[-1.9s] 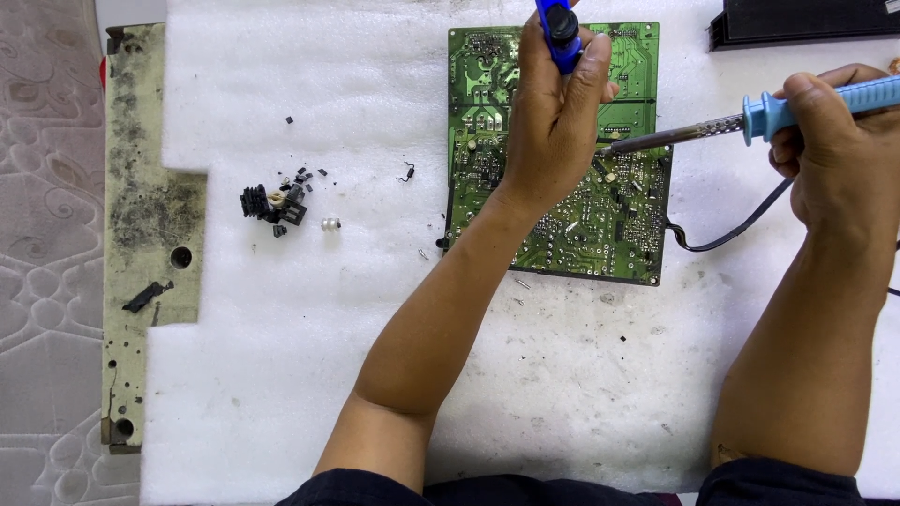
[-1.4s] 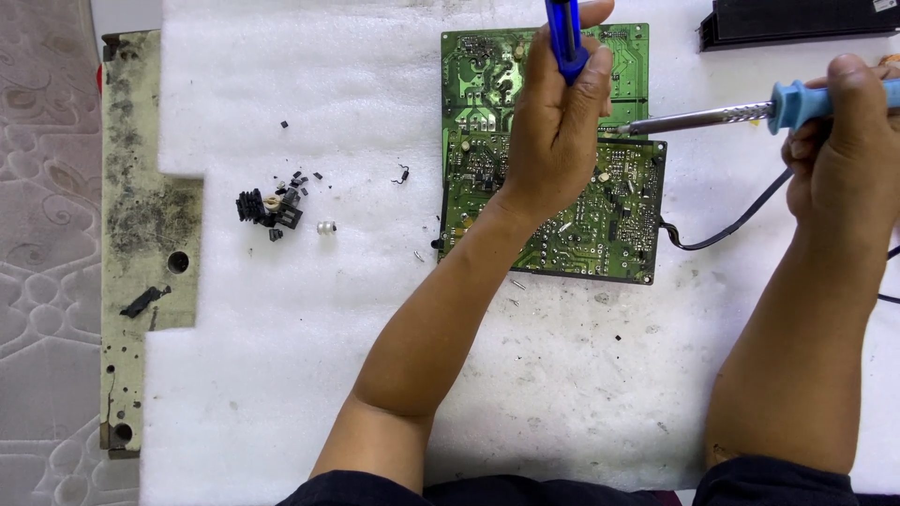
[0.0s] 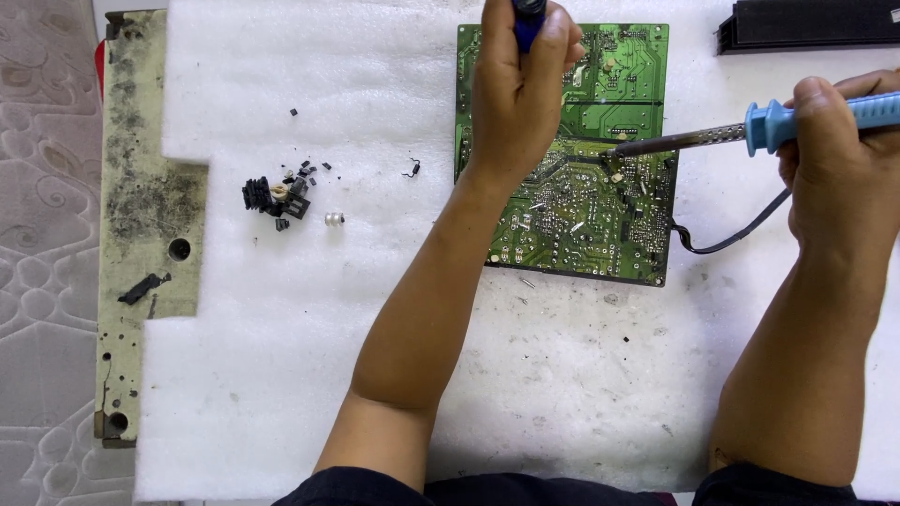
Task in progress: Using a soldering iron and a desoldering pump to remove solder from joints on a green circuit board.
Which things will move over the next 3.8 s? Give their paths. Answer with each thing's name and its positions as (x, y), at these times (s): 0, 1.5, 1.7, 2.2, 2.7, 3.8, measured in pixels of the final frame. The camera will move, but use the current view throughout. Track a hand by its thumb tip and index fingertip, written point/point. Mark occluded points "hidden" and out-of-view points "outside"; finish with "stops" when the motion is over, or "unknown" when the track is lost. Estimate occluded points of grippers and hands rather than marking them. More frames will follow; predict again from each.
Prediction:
light blue soldering iron: (769, 126) (834, 113) (787, 123) (782, 124) (782, 122) (767, 138)
blue and silver desoldering pump: (527, 34) (633, 74) (587, 60) (519, 68) (504, 9) (548, 45)
left hand: (557, 21)/(562, 3) (661, 84)/(671, 32) (589, 49)/(629, 72) (476, 17)/(550, 90) (518, 1)/(524, 32) (577, 30)/(577, 5)
right hand: (810, 83)/(821, 105) (898, 68)/(854, 105) (836, 75)/(838, 110) (829, 81)/(831, 109) (826, 78)/(832, 104) (803, 103)/(808, 123)

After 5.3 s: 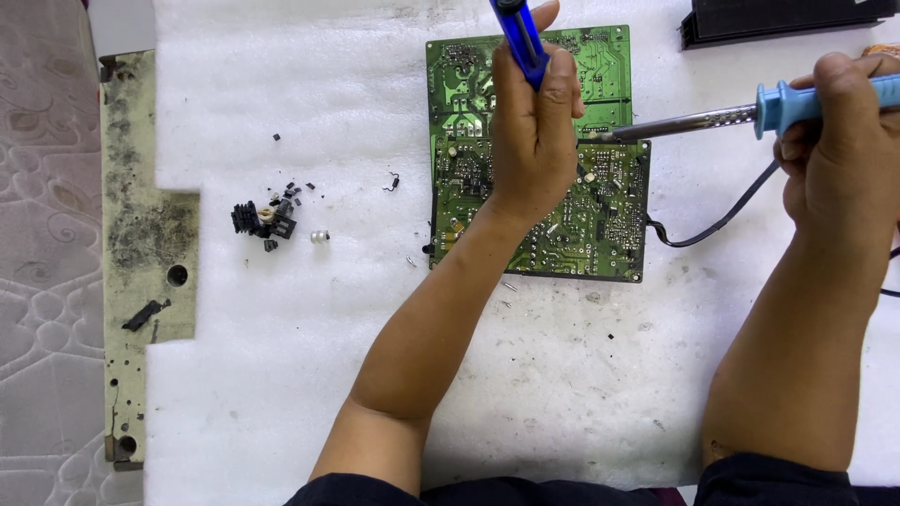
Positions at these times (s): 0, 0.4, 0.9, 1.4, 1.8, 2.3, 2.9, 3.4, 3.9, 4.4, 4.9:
light blue soldering iron: (782, 108) (748, 109) (739, 109) (739, 109) (738, 111) (739, 112) (733, 110) (732, 110) (732, 112) (734, 116) (839, 86)
blue and silver desoldering pump: (534, 69) (449, 89) (447, 58) (477, 58) (479, 58) (486, 60) (499, 50) (510, 58) (512, 61) (517, 62) (552, 65)
left hand: (561, 67)/(553, 21) (389, 33)/(479, 113) (429, 17)/(460, 51) (457, 23)/(505, 17) (458, 24)/(507, 23) (469, 27)/(513, 22) (523, 40)/outside (533, 49)/outside (534, 53)/(513, 1) (540, 54)/(521, 4) (582, 69)/(577, 12)
right hand: (831, 61)/(825, 93) (796, 56)/(801, 88) (784, 58)/(755, 93) (783, 56)/(754, 93) (781, 58)/(753, 95) (778, 64)/(775, 94) (767, 62)/(779, 88) (762, 65)/(767, 92) (757, 72)/(763, 96) (756, 75)/(762, 104) outside/(873, 79)

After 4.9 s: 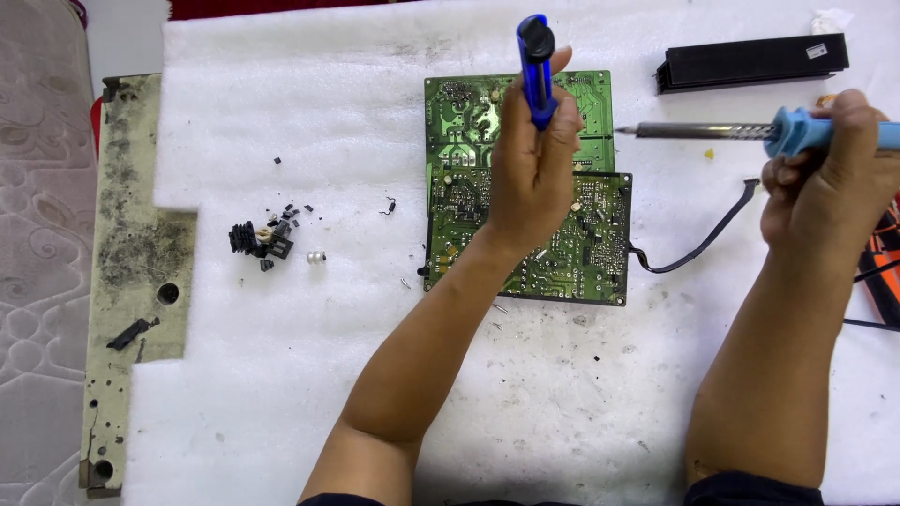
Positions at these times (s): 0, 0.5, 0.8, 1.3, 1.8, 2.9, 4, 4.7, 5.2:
light blue soldering iron: (793, 132) (717, 148) (712, 148) (707, 148) (702, 145) (695, 142) (720, 147) (713, 153) (742, 173)
blue and silver desoldering pump: (541, 107) (441, 97) (449, 87) (461, 94) (472, 90) (507, 108) (419, 120) (445, 86) (497, 97)
left hand: (568, 111)/(564, 62) (424, 60)/(461, 31) (439, 66)/(452, 19) (450, 63)/(490, 46) (501, 82)/(482, 37) (530, 101)/(516, 61) (348, 59)/(444, 143) (461, 63)/(460, 38) (520, 87)/(508, 44)
right hand: (846, 97)/(821, 128) (755, 104)/(739, 139) (751, 104)/(745, 137) (743, 104)/(728, 139) (729, 106)/(722, 130) (718, 106)/(723, 128) (761, 104)/(754, 131) (755, 108)/(750, 138) (787, 145)/(773, 156)

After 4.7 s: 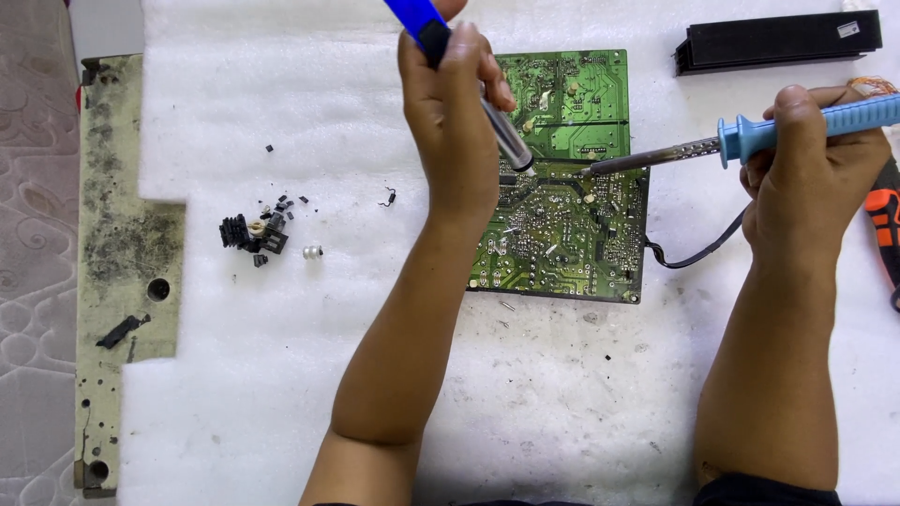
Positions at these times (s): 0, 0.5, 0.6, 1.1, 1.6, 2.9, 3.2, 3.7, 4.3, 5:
light blue soldering iron: (741, 139) (773, 162) (756, 185) (672, 236) (674, 237) (709, 280) (692, 262) (807, 94) (681, 115) (671, 109)
blue and silver desoldering pump: (453, 65) (509, 77) (512, 74) (529, 65) (523, 64) (441, 142) (442, 141) (475, 254) (446, 269) (444, 280)
green circuit board with black cable: (540, 229) (540, 229) (540, 229) (540, 229) (540, 229) (526, 219) (531, 218) (598, 235) (585, 232) (579, 234)
left hand: (471, 38)/(469, 10) (534, 66)/(522, 17) (535, 67)/(518, 20) (557, 64)/(535, 26) (553, 59)/(530, 31) (474, 155)/(468, 151) (469, 163)/(467, 160) (516, 265)/(509, 270) (488, 273)/(482, 241) (475, 265)/(485, 243)
right hand: (791, 90)/(783, 123) (826, 131)/(808, 143) (804, 156)/(797, 165) (707, 217)/(726, 239) (709, 217)/(725, 234) (762, 304)/(739, 281) (743, 289)/(714, 257) outside/(834, 73) (744, 99)/(698, 101) (735, 75)/(687, 90)

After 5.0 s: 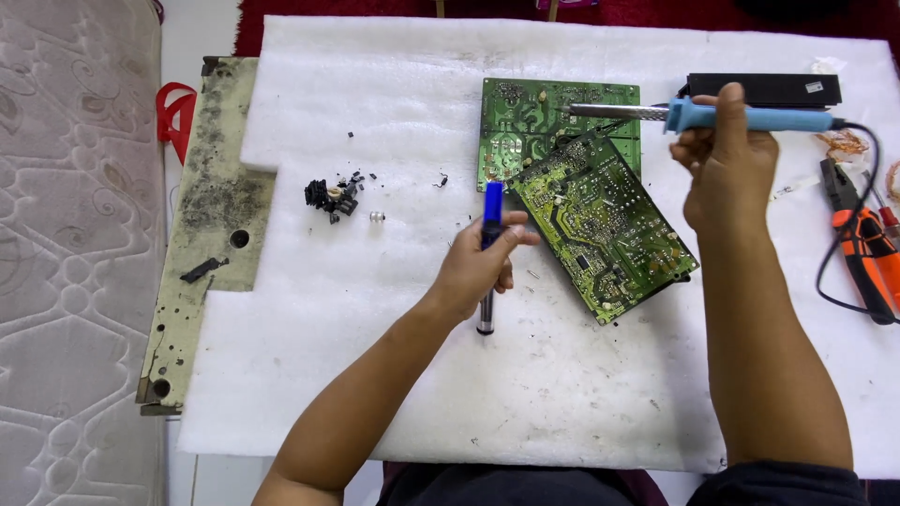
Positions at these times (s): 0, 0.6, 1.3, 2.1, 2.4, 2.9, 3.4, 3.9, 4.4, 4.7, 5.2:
light blue soldering iron: (685, 115) (695, 200) (677, 205) (675, 207) (675, 209) (692, 201) (745, 257) (751, 118) (710, 95) (710, 203) (680, 232)
blue and silver desoldering pump: (489, 245) (491, 161) (519, 169) (521, 172) (520, 172) (491, 152) (510, 178) (485, 187) (485, 188) (496, 172) (533, 195)
green circuit board with black cable: (602, 225) (602, 225) (602, 225) (602, 225) (602, 225) (602, 225) (603, 223) (593, 189) (578, 178) stops
left hand: (519, 230)/(525, 218) (512, 147)/(502, 114) (545, 163)/(543, 133) (545, 166)/(544, 145) (546, 165)/(542, 142) (522, 132)/(520, 119) (525, 184)/(524, 149) (497, 210)/(490, 169) (520, 199)/(492, 191) (535, 160)/(528, 136) (555, 182)/(563, 164)
right hand: (733, 88)/(697, 104) (737, 158)/(727, 196) (718, 161)/(707, 203) (716, 164)/(708, 203) (714, 165)/(713, 204) (736, 160)/(732, 204) (793, 273)/(744, 281) (802, 115)/(757, 135) (762, 72)/(726, 105) (771, 165)/(753, 195) (731, 198)/(727, 220)

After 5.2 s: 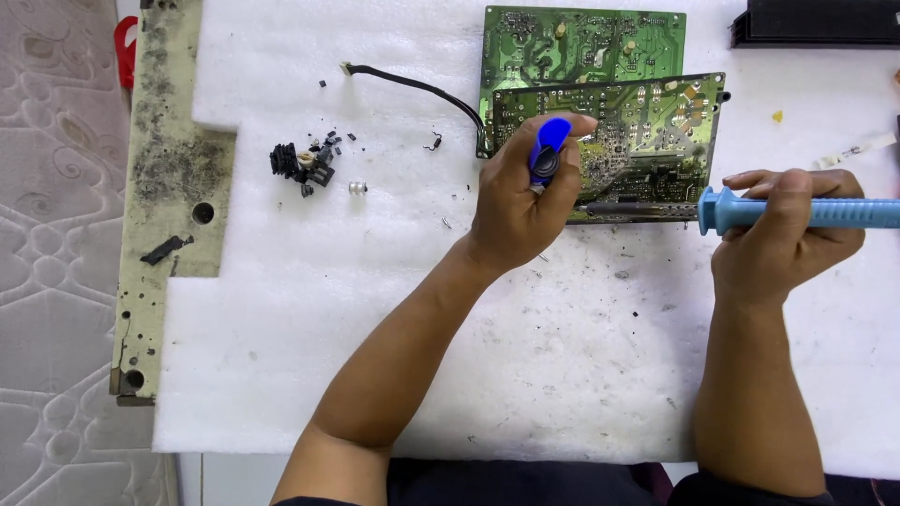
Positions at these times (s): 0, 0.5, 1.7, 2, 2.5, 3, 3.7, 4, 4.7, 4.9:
light blue soldering iron: (721, 211) (710, 210) (690, 222) (690, 216) (690, 211) (690, 216) (686, 223) (686, 224) (686, 225) (719, 207)
blue and silver desoldering pump: (543, 170) (542, 169) (527, 157) (452, 81) (429, 144) (469, 145) (498, 169) (500, 171) (505, 174) (517, 179)
left hand: (572, 154)/(583, 130) (573, 152)/(585, 128) (559, 144)/(571, 109) (489, 43)/(448, 19) (451, 126)/(411, 80) (493, 136)/(476, 93) (526, 161)/(506, 110) (527, 164)/(511, 114) (532, 167)/(519, 119) (542, 171)/(532, 123)
right hand: (795, 171)/(784, 198) (776, 172)/(774, 197) (737, 190)/(744, 218) (730, 183)/(739, 209) (724, 180)/(740, 198) (717, 187)/(739, 205) (705, 199)/(729, 214) (707, 200)/(728, 213) (704, 206)/(727, 221) (758, 173)/(760, 195)

